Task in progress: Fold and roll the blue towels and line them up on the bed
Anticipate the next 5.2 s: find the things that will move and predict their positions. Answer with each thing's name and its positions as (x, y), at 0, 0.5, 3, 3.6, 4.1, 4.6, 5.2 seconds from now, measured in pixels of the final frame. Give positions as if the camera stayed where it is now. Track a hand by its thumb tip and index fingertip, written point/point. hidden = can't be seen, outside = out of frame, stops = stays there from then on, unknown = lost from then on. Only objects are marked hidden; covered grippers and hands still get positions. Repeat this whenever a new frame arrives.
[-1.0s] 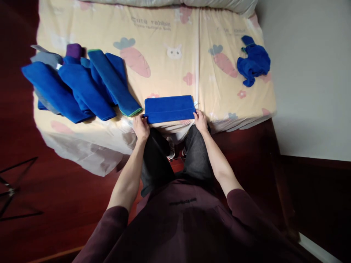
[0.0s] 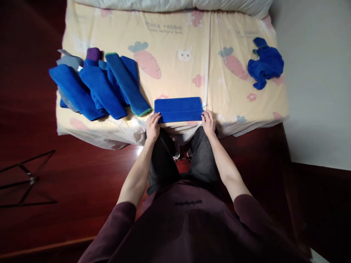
blue towel: (178, 110) (178, 109) (179, 115) (179, 114) (179, 114) (180, 113) (171, 93)
left hand: (157, 122)/(163, 116) (164, 122)/(162, 112) (161, 118)/(158, 112) (167, 120)/(163, 109) (179, 133)/(177, 125) (172, 111)/(170, 115) (170, 84)/(164, 85)
right hand: (203, 115)/(200, 114) (197, 118)/(197, 111) (202, 115)/(203, 108) (200, 115)/(196, 110) (184, 116)/(181, 110) (188, 113)/(186, 108) (182, 112)/(183, 98)

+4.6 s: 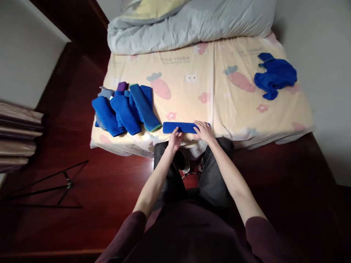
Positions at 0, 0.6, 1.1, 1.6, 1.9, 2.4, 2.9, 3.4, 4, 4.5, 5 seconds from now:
blue towel: (185, 128) (175, 111) (150, 91) (151, 97) (151, 97) (151, 98) (148, 95) (148, 95) (160, 93) (150, 100) (150, 100)
left hand: (179, 126)/(177, 130) (173, 104)/(169, 105) (157, 81)/(150, 84) (157, 89)/(150, 85) (157, 89)/(150, 87) (157, 90)/(150, 86) (148, 92)/(135, 82) (153, 94)/(147, 86) (167, 98)/(164, 95) (178, 113)/(176, 105) (188, 120)/(185, 113)
right hand: (194, 127)/(193, 123) (188, 127)/(188, 115) (154, 111)/(164, 101) (152, 109)/(159, 103) (150, 109)/(159, 103) (151, 109)/(158, 102) (155, 113)/(169, 95) (164, 115)/(174, 105) (151, 124)/(154, 116) (189, 114)/(188, 113) (274, 96)/(268, 96)

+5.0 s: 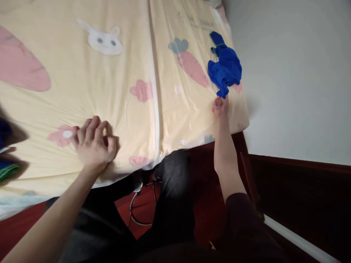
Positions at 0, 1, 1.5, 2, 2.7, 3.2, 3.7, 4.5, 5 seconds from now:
blue towel: (224, 71) (166, 222) outside (148, 245) outside hidden hidden outside outside
left hand: (114, 137)/(106, 121) (135, 262)/(145, 233) outside (127, 247)/(132, 225) unknown
right hand: (227, 94)/(222, 94) outside outside outside outside (177, 216)/(166, 222) (223, 209)/(232, 213) (330, 213)/(303, 176) (334, 167)/(319, 159)

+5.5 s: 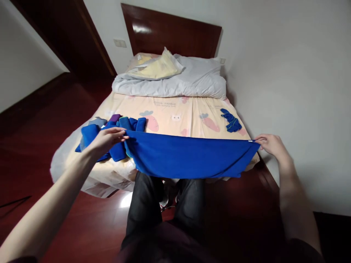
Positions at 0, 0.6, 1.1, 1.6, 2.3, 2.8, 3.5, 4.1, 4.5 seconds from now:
blue towel: (185, 156) (190, 119) (186, 139) (186, 143) stops
left hand: (127, 131)/(124, 131) (138, 111)/(135, 112) (147, 150)/(150, 151) (143, 156)/(146, 158) (177, 147)/(176, 141) (176, 147)/(176, 141) (176, 147)/(176, 141) (179, 145)/(175, 140) (215, 149)/(215, 142)
right hand: (255, 141)/(253, 141) (244, 126)/(242, 123) (224, 153)/(221, 152) (229, 157)/(226, 156) (178, 145)/(180, 139) (179, 145)/(181, 140) (220, 147)/(222, 143) (221, 150)/(219, 144) (221, 150)/(218, 146)

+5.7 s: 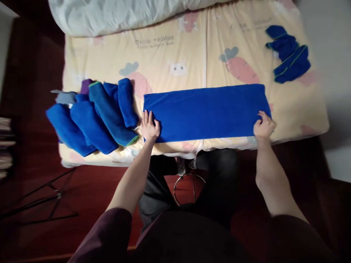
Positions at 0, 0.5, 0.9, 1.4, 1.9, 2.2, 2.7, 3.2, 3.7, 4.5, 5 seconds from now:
left hand: (157, 121)/(152, 111) (158, 122)/(152, 111) (158, 122)/(152, 111) (159, 122)/(153, 110) (157, 121)/(151, 112) (173, 114)/(168, 106) (200, 103)/(199, 93) (164, 109)/(159, 99) (162, 123)/(158, 109) (154, 178)/(145, 164) (154, 177)/(142, 169)
right hand: (262, 122)/(257, 113) (219, 100)/(221, 92) (205, 105)/(209, 93) (254, 92)/(260, 86) (216, 123)/(218, 109) (218, 121)/(219, 109) (218, 121)/(219, 109) (222, 112)/(223, 102) (250, 109)/(252, 101) (271, 145)/(276, 137) (207, 148)/(205, 145)

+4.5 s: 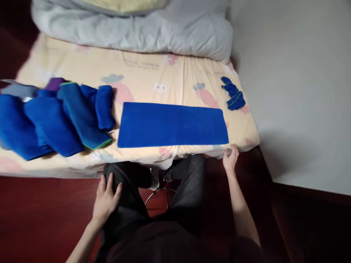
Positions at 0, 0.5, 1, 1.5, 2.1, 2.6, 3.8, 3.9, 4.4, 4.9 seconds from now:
blue towel: (174, 125) (174, 125) (174, 125) (174, 125) (177, 125) (177, 125) (194, 98) (187, 92) (161, 98) (133, 144)
left hand: (122, 186)/(112, 170) (122, 184)/(108, 176) (120, 184)/(106, 176) (156, 155)/(157, 151) (179, 107)/(179, 106) (180, 104)/(179, 102) (145, 29)/(144, 18) (117, 9)/outside outside outside
right hand: (226, 148)/(229, 143) (179, 150)/(178, 149) (181, 146)/(181, 146) (180, 142)/(179, 143) (179, 145)/(178, 144) (178, 144)/(177, 144) (251, 108)/(244, 110) (260, 94)/(255, 93) (285, 76)/(273, 64) (241, 134)/(246, 124)

